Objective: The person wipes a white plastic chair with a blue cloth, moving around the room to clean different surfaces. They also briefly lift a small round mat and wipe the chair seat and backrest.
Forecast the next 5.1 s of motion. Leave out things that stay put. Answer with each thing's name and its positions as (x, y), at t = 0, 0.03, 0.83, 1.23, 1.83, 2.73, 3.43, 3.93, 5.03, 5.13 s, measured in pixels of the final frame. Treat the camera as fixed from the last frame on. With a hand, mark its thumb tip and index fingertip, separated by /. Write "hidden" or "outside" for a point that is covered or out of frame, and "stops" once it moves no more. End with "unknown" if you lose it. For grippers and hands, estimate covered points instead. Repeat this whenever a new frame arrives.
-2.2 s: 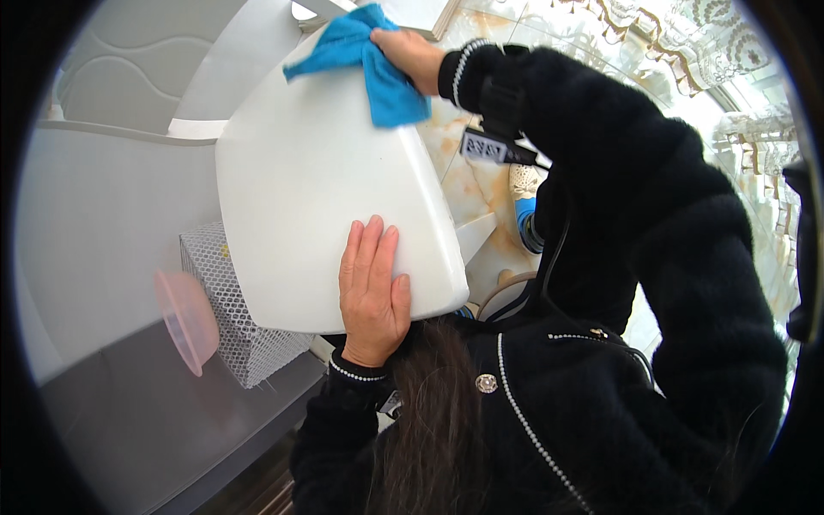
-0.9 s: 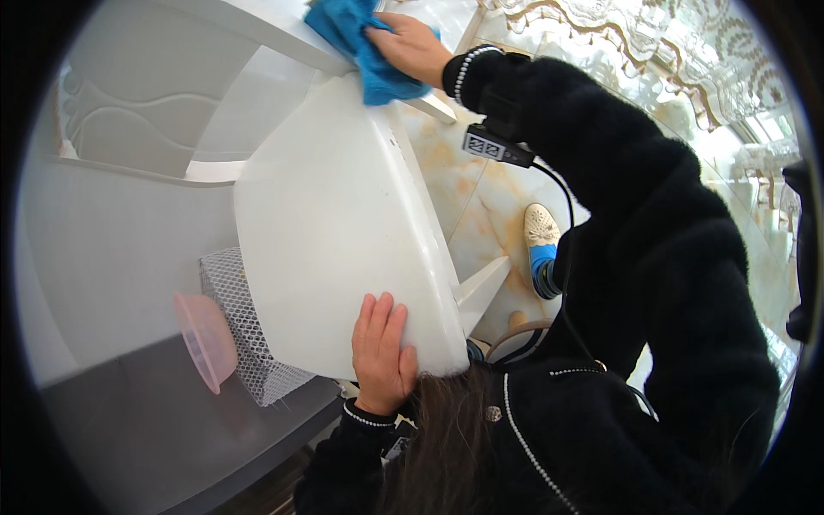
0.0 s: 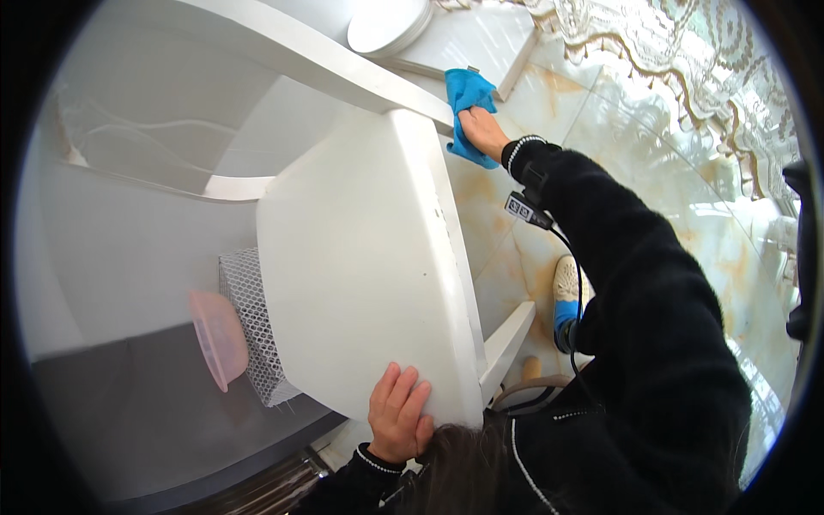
blue cleaning cloth: (470, 109) (465, 105) (88, 82) (185, 93) (348, 442) (182, 223) (90, 178) (136, 98) (92, 96) (62, 115)
left hand: (429, 410)/(424, 382) (430, 413)/(426, 385) (415, 437)/(409, 418) (413, 444)/(406, 426) (361, 436)/(304, 405) (181, 242)/(167, 224) (108, 174)/(87, 176) (202, 109)/(138, 95) (149, 90)/(90, 87) (95, 104)/(58, 109)

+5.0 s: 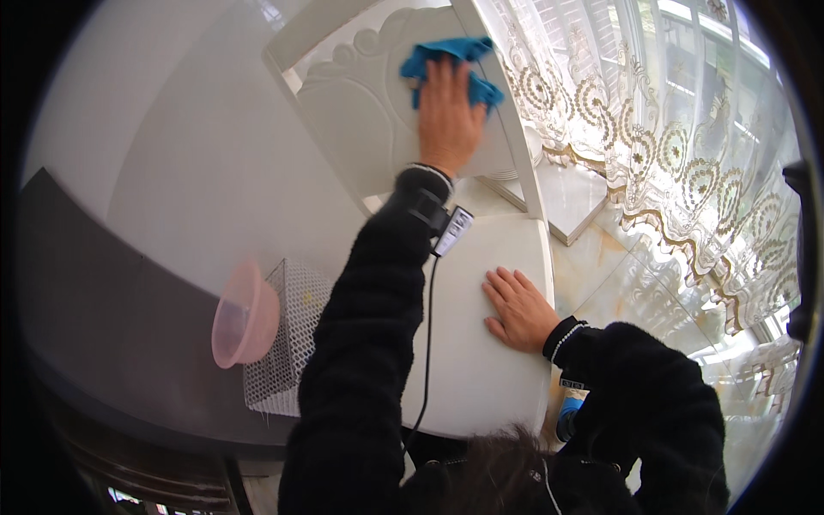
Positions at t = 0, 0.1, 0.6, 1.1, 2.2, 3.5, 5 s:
blue cleaning cloth: (451, 67) (407, 41) (309, 105) (459, 31) (435, 93) (459, 116) (361, 204)
left hand: (483, 106)/(463, 65) (435, 68)/(411, 34) (331, 104)/(308, 100) (498, 61)/(474, 24) (451, 123)/(443, 92) (445, 123)/(428, 93) (375, 198)/(347, 201)

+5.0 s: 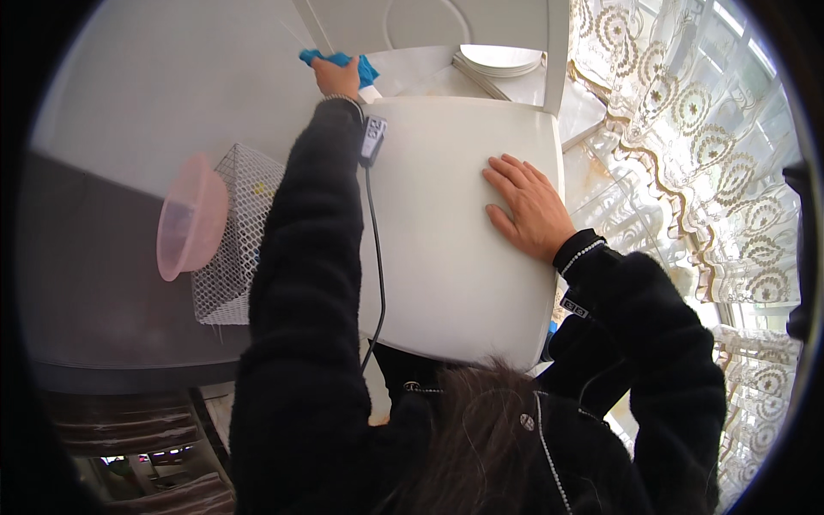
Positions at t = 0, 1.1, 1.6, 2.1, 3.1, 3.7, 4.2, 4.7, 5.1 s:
blue cleaning cloth: (341, 64) (485, 114) (333, 185) (346, 130) (485, 277) (318, 282) (403, 329) (427, 357) (326, 315)
left hand: (359, 58)/(323, 61) (515, 153)/(492, 117) (345, 204)/(340, 190) (366, 137)/(354, 124) (498, 326)/(501, 292) (341, 285)/(331, 268) (416, 356)/(407, 342) (445, 379)/(439, 375) (314, 304)/(315, 303)
right hand: (496, 208)/(494, 169) (502, 207)/(500, 170) (502, 203)/(502, 168) (501, 200)/(500, 165) (502, 204)/(497, 179) (502, 211)/(496, 181) (484, 300)/(483, 261) (462, 381)/(439, 348) (479, 372)/(438, 347)

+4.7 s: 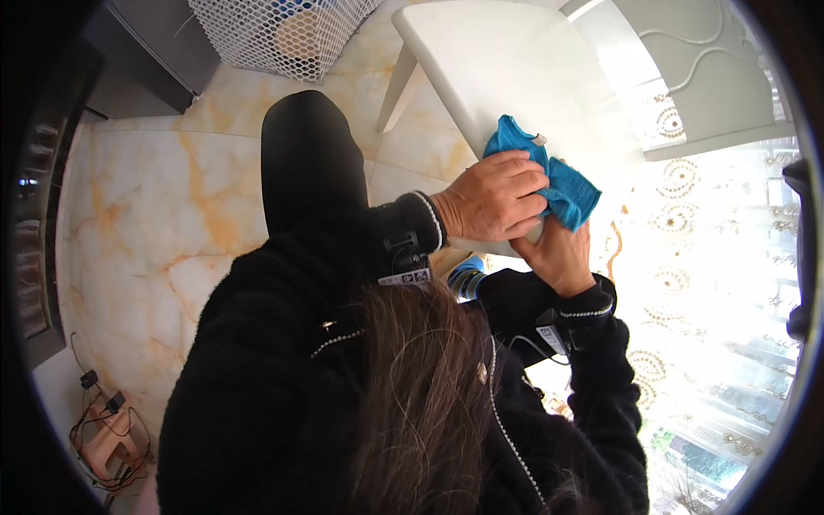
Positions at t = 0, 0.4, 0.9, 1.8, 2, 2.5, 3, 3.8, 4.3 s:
blue cleaning cloth: (547, 174) (427, 42) (512, 89) (456, 146) (457, 152) (538, 79) (524, 59) (570, 111) (588, 97)
left hand: (534, 212)/(535, 203) (445, 20)/(436, 22) (523, 99)/(518, 94) (488, 100)/(471, 102) (497, 107)/(480, 102) (528, 113)/(536, 91) (514, 107)/(533, 75) (548, 149)/(569, 145) (569, 129)/(597, 122)
right hand: (515, 232)/(538, 179) (527, 236)/(545, 178) (582, 266)/(583, 214) (610, 263)/(606, 222) (609, 278)/(622, 234) (546, 192)/(565, 153) (536, 184)/(559, 136) (542, 184)/(561, 146) (571, 182)/(591, 149)

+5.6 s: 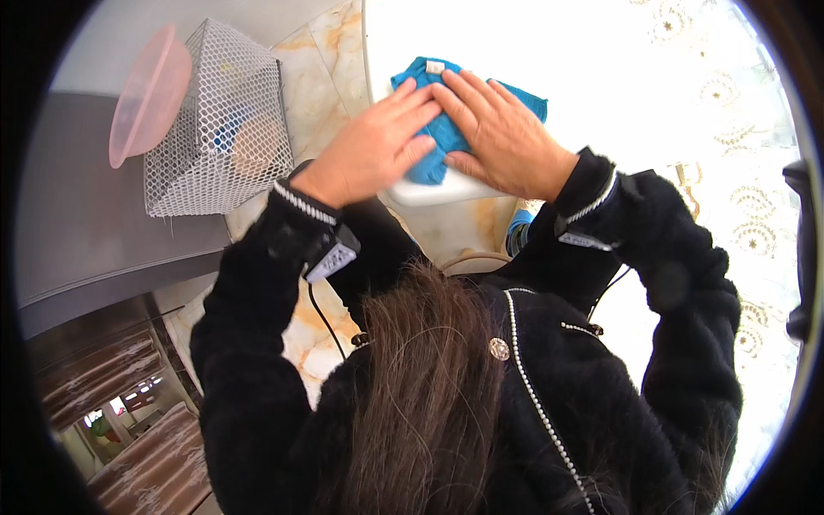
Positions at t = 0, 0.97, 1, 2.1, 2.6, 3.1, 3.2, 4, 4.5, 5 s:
blue cleaning cloth: (444, 116) (422, 71) (427, 84) outside (419, 22) (497, 93) (503, 69) outside outside (603, 101)
left hand: (425, 142)/(436, 103) (418, 102)/(417, 59) (421, 124)/(421, 75) outside (421, 40)/(419, 22) (478, 132)/(498, 85) (491, 103)/(507, 62) outside (510, 8)/outside (579, 124)/(599, 96)
right hand: (446, 150)/(434, 81) (437, 101)/(428, 55) (441, 122)/(435, 71) outside (434, 36)/(431, 9) (526, 127)/(512, 81) (535, 100)/(522, 57) outside (539, 12)/outside (626, 136)/(622, 100)

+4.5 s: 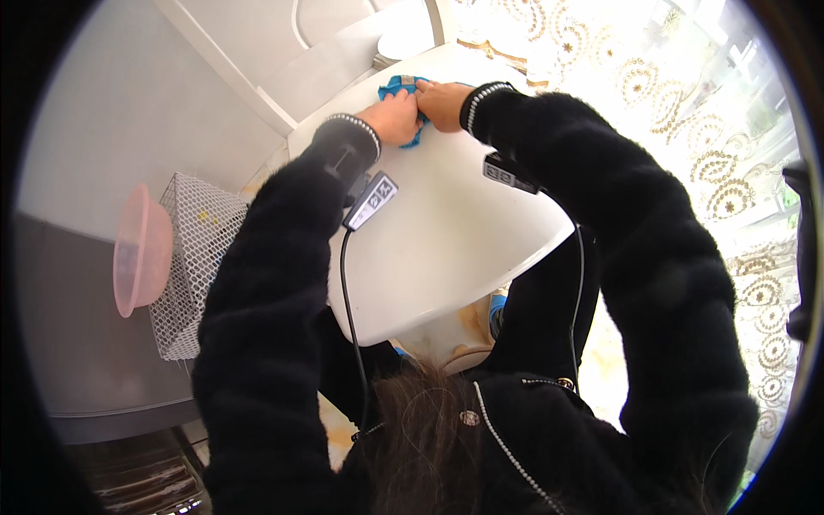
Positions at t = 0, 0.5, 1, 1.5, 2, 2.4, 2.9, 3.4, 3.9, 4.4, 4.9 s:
blue cleaning cloth: (408, 108) (513, 187) (508, 104) (468, 65) (461, 62) (512, 101) (505, 212) (385, 275) (540, 211) (565, 203) (395, 279)
left hand: (414, 121)/(416, 106) (497, 221)/(509, 183) (510, 121)/(513, 102) (477, 68)/(472, 61) (466, 68)/(468, 60) (513, 117)/(515, 99) (487, 242)/(498, 203) (368, 314)/(377, 264) (511, 254)/(546, 212) (540, 235)/(570, 194) (388, 334)/(403, 285)
right hand: (438, 115)/(424, 104) (547, 208)/(531, 175) (539, 119)/(534, 109) (493, 67)/(489, 67) (489, 67)/(485, 71) (548, 120)/(536, 104) (530, 247)/(520, 211) (398, 311)/(396, 273) (555, 254)/(555, 227) (568, 227)/(576, 201) (425, 315)/(418, 295)

